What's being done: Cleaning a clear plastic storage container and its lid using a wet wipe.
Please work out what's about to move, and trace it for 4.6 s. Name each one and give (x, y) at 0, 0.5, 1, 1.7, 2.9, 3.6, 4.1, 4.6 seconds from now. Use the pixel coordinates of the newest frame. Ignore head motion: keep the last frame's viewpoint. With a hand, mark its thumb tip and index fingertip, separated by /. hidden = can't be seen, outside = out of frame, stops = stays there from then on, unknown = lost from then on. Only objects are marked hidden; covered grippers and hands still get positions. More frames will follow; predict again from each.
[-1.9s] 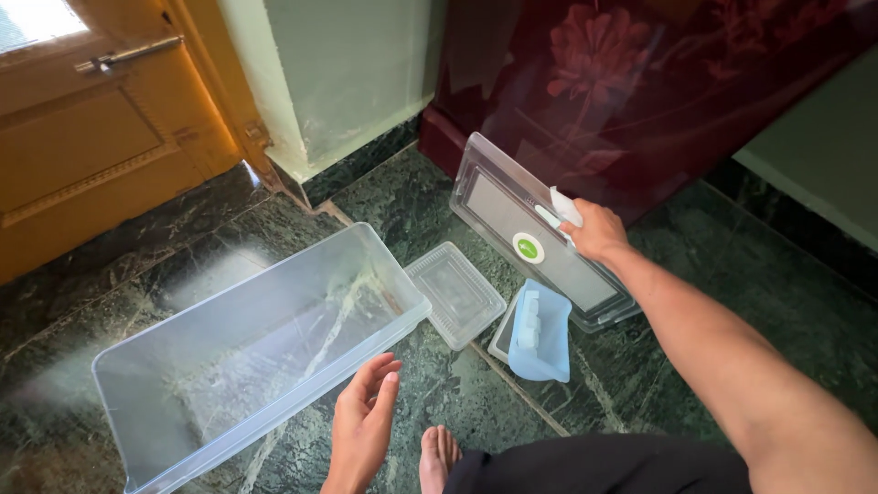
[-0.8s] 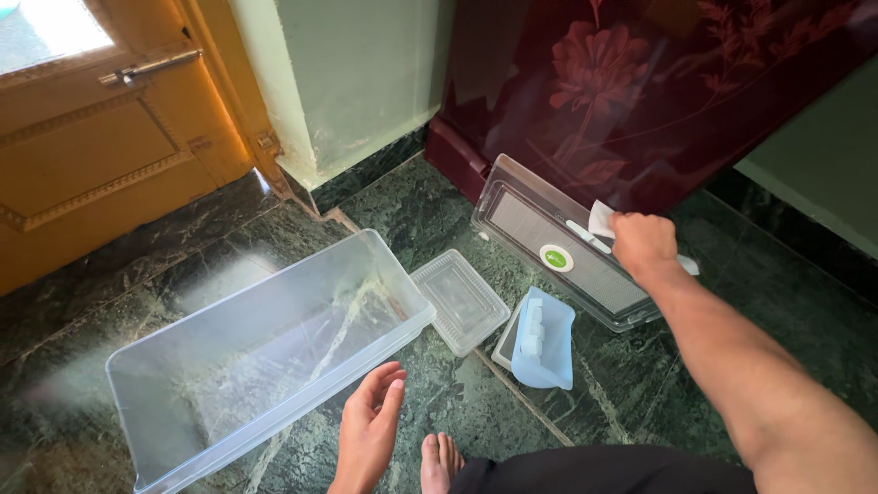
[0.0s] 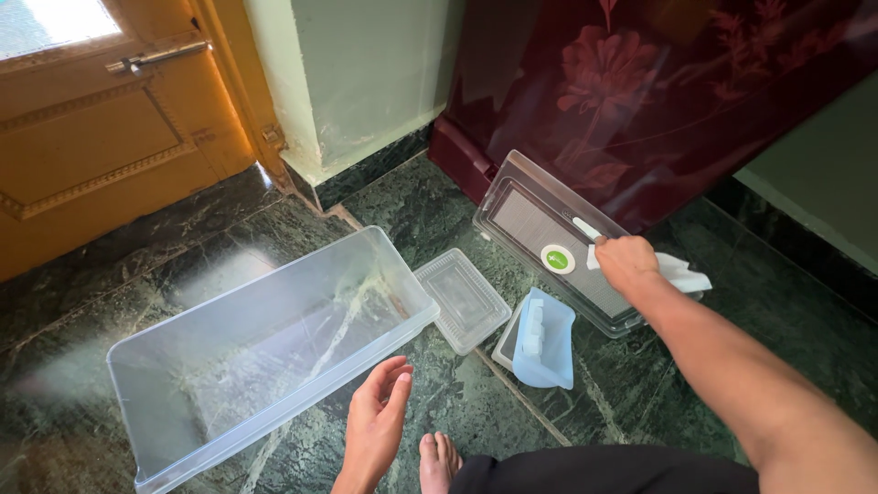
large clear plastic bin: (269, 354) (269, 354) (324, 320) (309, 346) (278, 333) (284, 351) (282, 326) (288, 341)
white wet wipe: (672, 272) (559, 226) (335, 358) (347, 412) hidden (365, 454) (335, 408) (339, 423)
left hand: (406, 378)/(404, 361) (332, 385)/(328, 368) (174, 422)/(143, 426) (133, 463)/(110, 421) (191, 439)/(37, 432) (154, 414)/(73, 349) (163, 394)/(83, 336) (166, 400)/(91, 344)
right hand: (616, 258)/(610, 246) (565, 237)/(565, 232) (354, 361)/(337, 342) (339, 431)/(292, 399) outside/(248, 462) (309, 462)/(326, 452) (314, 427)/(316, 388) (329, 443)/(334, 406)

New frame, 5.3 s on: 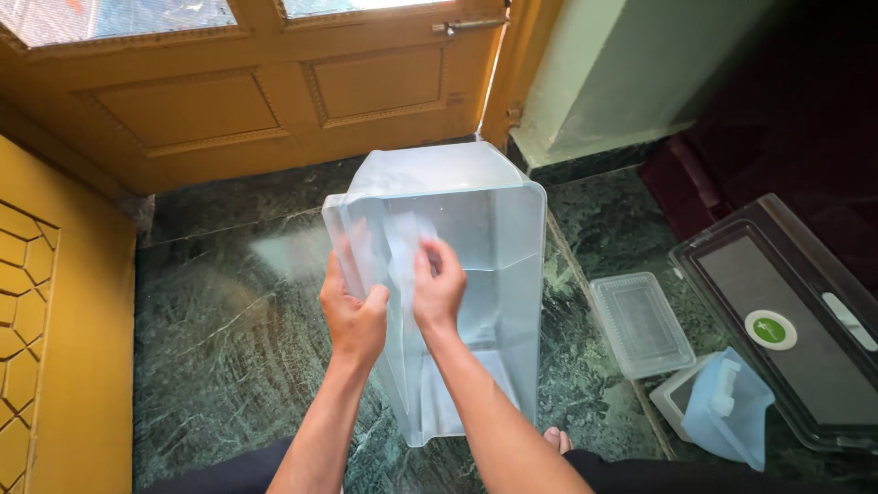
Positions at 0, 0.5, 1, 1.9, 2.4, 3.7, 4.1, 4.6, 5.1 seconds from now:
large clear plastic bin: (446, 288) (421, 285) (421, 297) (462, 304) (460, 299) (476, 311) (462, 310) (504, 331) (506, 335)
white wet wipe: (409, 247) (409, 348) (431, 402) (406, 256) (391, 242) (438, 402) (489, 333) (476, 241) (499, 274)
left hand: (376, 290)/(360, 226) (354, 285)/(332, 225) (350, 303)/(329, 241) (389, 285)/(368, 259) (391, 278)/(371, 253) (413, 276)/(384, 252) (398, 273)/(369, 257) (434, 321)/(412, 277) (440, 335)/(413, 288)
right hand: (421, 254)/(422, 240) (416, 354)/(411, 326) (418, 374)/(422, 372) (390, 249)/(379, 230) (393, 244)/(380, 227) (442, 428)/(436, 425) (492, 326)/(483, 313) (502, 214)/(468, 197) (510, 269)/(472, 227)

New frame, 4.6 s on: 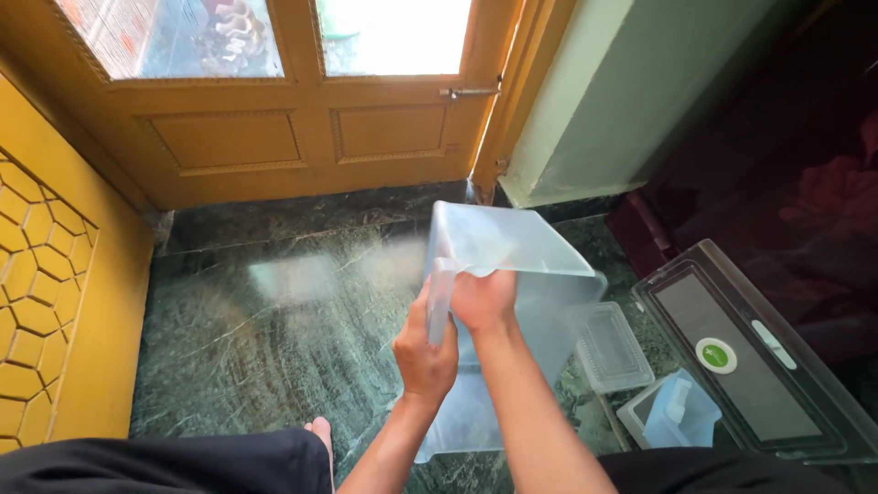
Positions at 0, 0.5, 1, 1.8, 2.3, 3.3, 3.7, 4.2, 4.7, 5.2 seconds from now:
large clear plastic bin: (501, 322) (502, 326) (498, 335) (492, 299) (487, 305) (490, 301) (486, 315) (467, 315) (454, 316) (443, 317)
white wet wipe: (480, 250) (500, 271) (517, 274) (464, 296) (557, 209) (506, 207) (581, 216) (567, 231) (522, 213) (397, 244)
left hand: (444, 315)/(428, 277) (448, 327)/(429, 286) (451, 318)/(434, 275) (436, 280)/(430, 253) (429, 281)/(435, 252) (428, 287)/(433, 255) (427, 285)/(427, 274) (394, 272)/(358, 258) (433, 255)/(463, 271) (423, 261)/(428, 259)
right hand: (500, 230)/(475, 215) (508, 265)/(479, 236) (557, 250)/(520, 238) (491, 290)/(485, 281) (569, 246)/(556, 212) (504, 228)/(520, 194) (600, 212)/(575, 210) (583, 226)/(562, 222) (549, 222)/(524, 209) (448, 251)/(418, 261)

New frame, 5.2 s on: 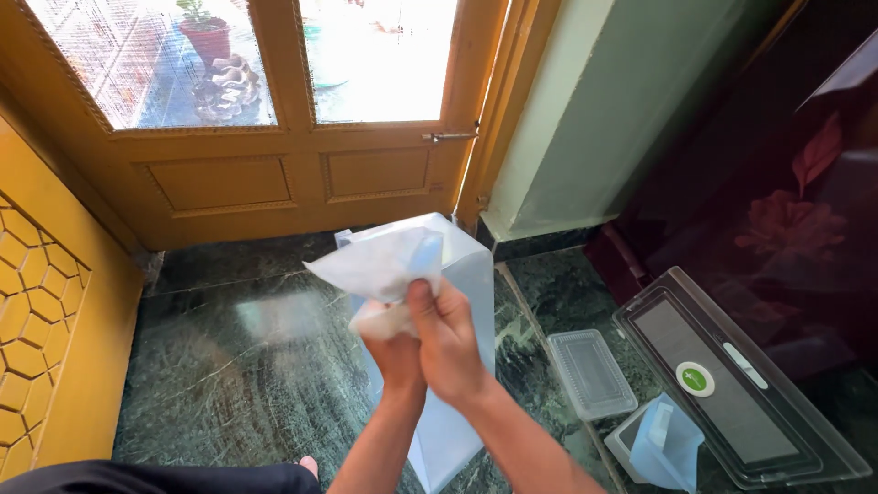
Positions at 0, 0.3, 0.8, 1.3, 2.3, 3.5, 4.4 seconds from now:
large clear plastic bin: (425, 343) (414, 332) (394, 311) (380, 321) (394, 294) (383, 286) (371, 280)
white wet wipe: (381, 274) (544, 244) (475, 278) (441, 260) (448, 266) (471, 295) (420, 299)
left hand: (406, 290)/(411, 289) (344, 280)/(375, 282) (290, 283)/(309, 299) (255, 310)/(266, 336) (291, 293)/(337, 304) (295, 309)/(335, 280) (288, 302)/(329, 272)
right hand: (428, 280)/(401, 290) (553, 250)/(542, 233) (476, 296)/(467, 280) (434, 284)/(443, 262) (461, 288)/(455, 269) (455, 308)/(474, 295) (402, 336)/(413, 298)

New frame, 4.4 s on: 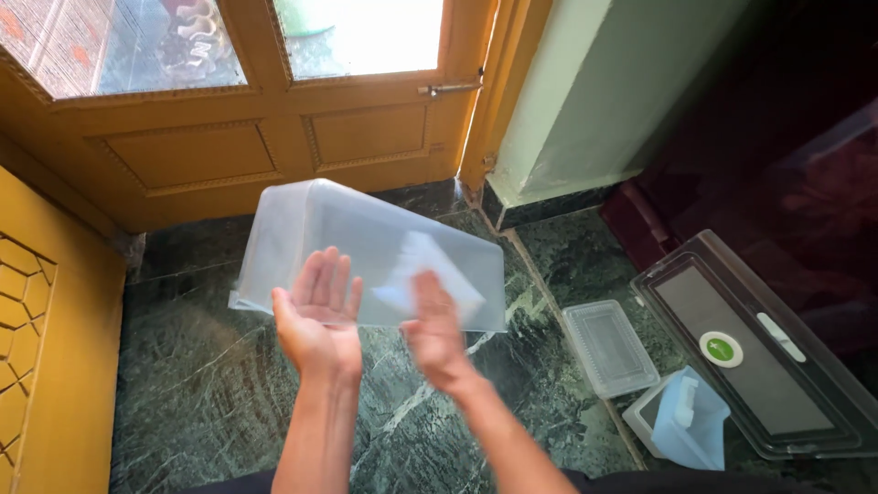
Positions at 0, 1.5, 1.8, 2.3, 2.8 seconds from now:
large clear plastic bin: (368, 261) (458, 351) (443, 364) (438, 363) (445, 378)
white wet wipe: (425, 277) (502, 374) (509, 394) (545, 362) (477, 401)
left hand: (273, 291)/(319, 253) (407, 349)/(439, 299) (399, 346)/(427, 307) (395, 349)/(421, 309) (407, 360)/(425, 326)
right hand: (407, 321)/(418, 277) (520, 356)/(507, 352) (517, 376)/(509, 375) (523, 357)/(520, 341) (449, 415)/(455, 397)

